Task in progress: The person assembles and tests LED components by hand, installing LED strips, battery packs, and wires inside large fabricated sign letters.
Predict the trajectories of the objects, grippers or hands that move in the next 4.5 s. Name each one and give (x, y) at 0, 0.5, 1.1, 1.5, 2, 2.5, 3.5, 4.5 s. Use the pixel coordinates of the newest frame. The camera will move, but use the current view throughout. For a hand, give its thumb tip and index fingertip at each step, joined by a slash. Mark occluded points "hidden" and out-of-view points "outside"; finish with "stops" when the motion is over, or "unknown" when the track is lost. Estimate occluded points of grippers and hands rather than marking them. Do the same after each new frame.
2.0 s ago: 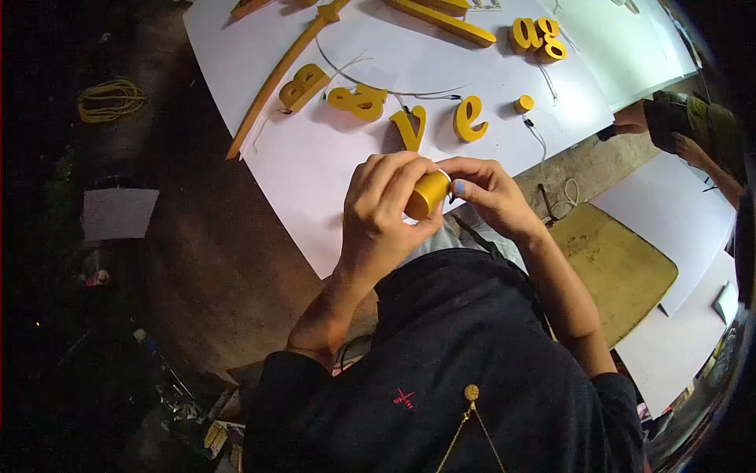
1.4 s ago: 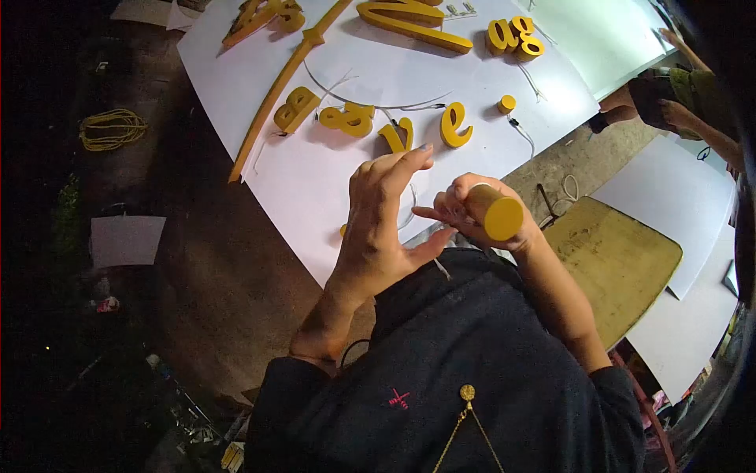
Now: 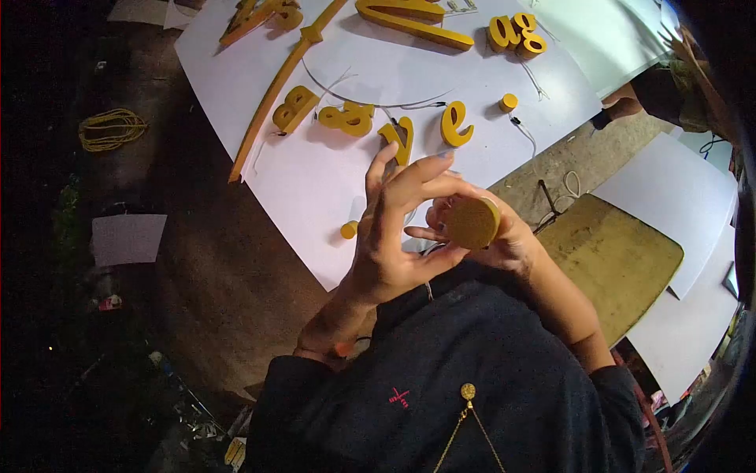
gold cylindrical sign dot with wire: (470, 221) (468, 236) (413, 187) (323, 182) (323, 191) stops
gold cylindrical dot shell: (508, 103) (508, 103) (508, 103) (508, 103) (508, 103) (511, 102) (624, 131) (676, 147)
white round LED base with wire: (506, 108) (506, 108) (506, 108) (506, 108) (506, 108) (509, 107) (614, 128) (639, 145)
left hand: (465, 237)/(436, 163) (469, 245)/(471, 199) (425, 202)/(420, 173) (332, 186)/(320, 176) (331, 194)/(321, 186) (334, 205)/(299, 172) (605, 132)/(594, 106) (632, 155)/(624, 114)
right hand: (513, 219)/(429, 182) (512, 233)/(460, 204) (465, 183)/(434, 180) (473, 192)/(451, 193) (480, 190)/(461, 187) (507, 108)/(517, 88) (618, 142)/(633, 103) (691, 140)/(653, 112)

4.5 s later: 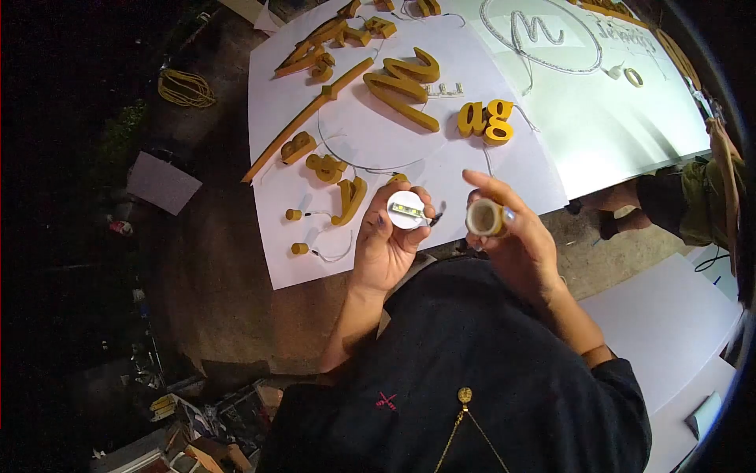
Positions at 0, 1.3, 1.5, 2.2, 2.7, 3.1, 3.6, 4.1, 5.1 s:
gold cylindrical dot shell: (487, 218) (509, 223) (511, 222) (509, 220) (493, 250) (485, 275) (478, 296) (466, 299) (394, 240)
white round LED base with wire: (406, 210) (451, 235) (444, 240) (438, 244) (447, 255) (455, 276) (449, 298) (436, 298) (398, 262)
left hand: (372, 215)/(403, 183) (454, 255)/(443, 205) (446, 259)/(443, 208) (430, 265)/(432, 204) (452, 270)/(442, 220) (462, 283)/(450, 241) (458, 297)/(445, 255) (446, 293)/(437, 251) (366, 245)/(410, 211)
right hand: (512, 207)/(468, 182) (539, 219)/(490, 190) (540, 214)/(488, 188) (545, 208)/(488, 192) (508, 250)/(495, 212) (479, 287)/(496, 234) (471, 303)/(488, 250) (456, 307)/(478, 255) (461, 296)/(488, 220)

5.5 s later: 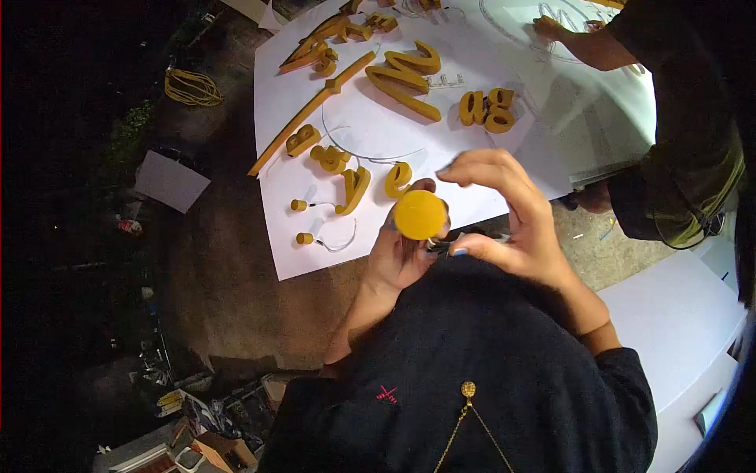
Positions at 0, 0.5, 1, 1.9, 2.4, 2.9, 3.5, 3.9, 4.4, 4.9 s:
gold cylindrical dot shell: (419, 215) (444, 204) (442, 208) (455, 279) (427, 289) (434, 286) (451, 266) (490, 204) (457, 245) (456, 243)
white round LED base with wire: (417, 229) (433, 232) (435, 237) (433, 252) (417, 256) (425, 253) (425, 241) (419, 242) (424, 236) (425, 229)
left hand: (404, 226)/(429, 179) (400, 213)/(439, 195) (400, 215)/(437, 209) (417, 290)/(447, 239) (375, 293)/(430, 244) (402, 285)/(447, 191) (406, 279)/(432, 221) (392, 258)/(425, 219) (420, 261)/(428, 209) (430, 261)/(426, 208)
right hand: (452, 247)/(454, 177) (453, 233)/(440, 172) (456, 243)/(437, 179) (463, 293)/(456, 279) (470, 324)/(495, 208) (470, 333)/(440, 236) (444, 292)/(451, 237) (489, 235)/(489, 171) (467, 265)/(468, 213) (464, 260)/(460, 218)

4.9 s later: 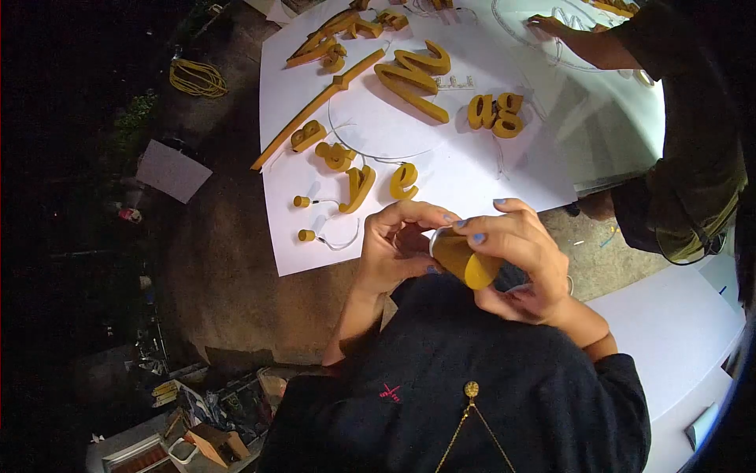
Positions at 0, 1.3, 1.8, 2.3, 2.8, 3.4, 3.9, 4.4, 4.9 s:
gold cylindrical dot shell: (467, 258) (445, 265) (437, 267) (423, 284) (434, 272) (450, 253) (400, 224) (436, 247) (447, 253)
white round LED base with wire: (437, 242) (427, 250) (425, 241) (422, 251) (425, 241) (434, 228) (405, 239) (413, 230) (421, 242)
left hand: (439, 273)/(438, 220) (413, 272)/(438, 224) (396, 263)/(445, 225) (398, 270)/(438, 236) (396, 261)/(442, 229) (419, 238)/(444, 212) (375, 231)/(424, 223) (398, 254)/(439, 221) (430, 272)/(434, 219)
right hand: (474, 274)/(475, 235) (474, 304)/(444, 286) (449, 303)/(462, 232) (438, 302)/(437, 253) (449, 287)/(447, 231) (453, 273)/(461, 230) (537, 215)/(503, 163) (459, 292)/(472, 216) (451, 277)/(468, 231)

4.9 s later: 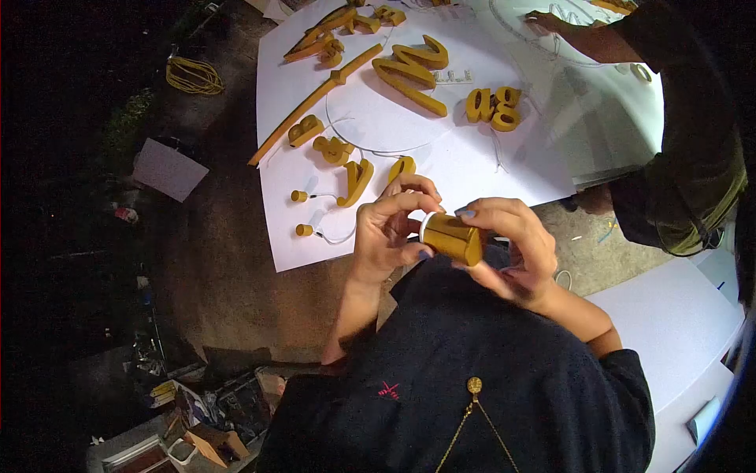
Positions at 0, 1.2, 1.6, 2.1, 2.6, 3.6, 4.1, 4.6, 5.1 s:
gold cylindrical dot shell: (452, 238) (445, 264) (448, 250) (361, 253) (260, 275) (273, 265) (268, 262) (260, 250) (255, 244)
white round LED base with wire: (425, 227) (429, 244) hidden hidden hidden (267, 265) (261, 256) (256, 250) (252, 244)
left hand: (435, 258)/(437, 205) (412, 263)/(450, 230) (418, 255)/(435, 221) (341, 258)/(365, 238) (257, 273)/(270, 260) (269, 269)/(280, 264) (269, 265)/(275, 265) (257, 249)/(265, 252) (251, 243)/(262, 247)
right hand: (456, 262)/(474, 214) (438, 283)/(436, 230) (430, 271)/(425, 229) (350, 272)/(346, 239) (249, 291)/(244, 268) (273, 274)/(265, 256) (271, 272)/(270, 253) (295, 237)/(295, 219) (297, 234)/(295, 220)

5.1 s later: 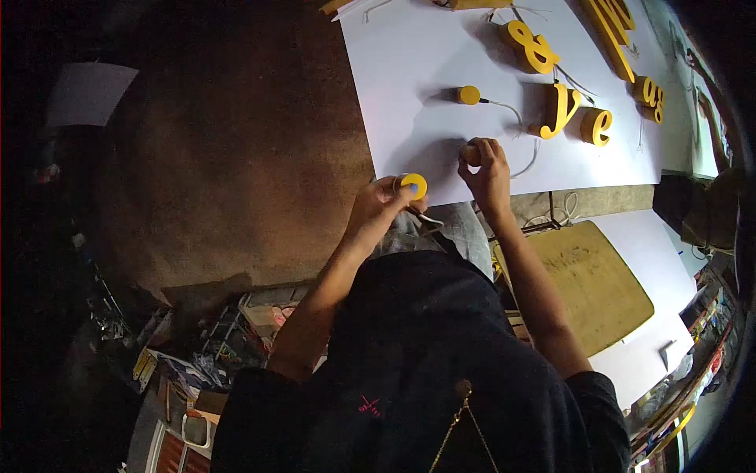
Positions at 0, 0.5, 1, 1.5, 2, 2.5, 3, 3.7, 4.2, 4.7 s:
gold cylindrical dot shell: (410, 187) (478, 253) (565, 433) (608, 443) outside (581, 472) (592, 459) (591, 444) (586, 366) (587, 401)
white round LED base with wire: (397, 184) (502, 231) (589, 400) (630, 416) (631, 467) (594, 454) (607, 444) (611, 430) (592, 352) (612, 379)
gold cylindrical sign dot with wire: (472, 154) (540, 211) (644, 326) (655, 375) (657, 420) (632, 423) (631, 404) (631, 411) (591, 321) (614, 304)
left hand: (414, 188)/(419, 189) (465, 283)/(499, 224) (566, 452)/(613, 333) outside/(639, 375) (642, 470)/(650, 421) (586, 458)/(607, 453) (573, 467)/(624, 442) (594, 470)/(618, 386) (580, 384)/(601, 340) (582, 430)/(610, 356)
right hand: (466, 162)/(474, 141) (524, 217)/(557, 183) (618, 322)/(668, 302) (638, 354)/(688, 351) (689, 385)/(673, 348) (658, 413)/(645, 418) (653, 383)/(611, 378) (669, 318)/(646, 301) (571, 320)/(619, 308) (591, 325)/(634, 289)

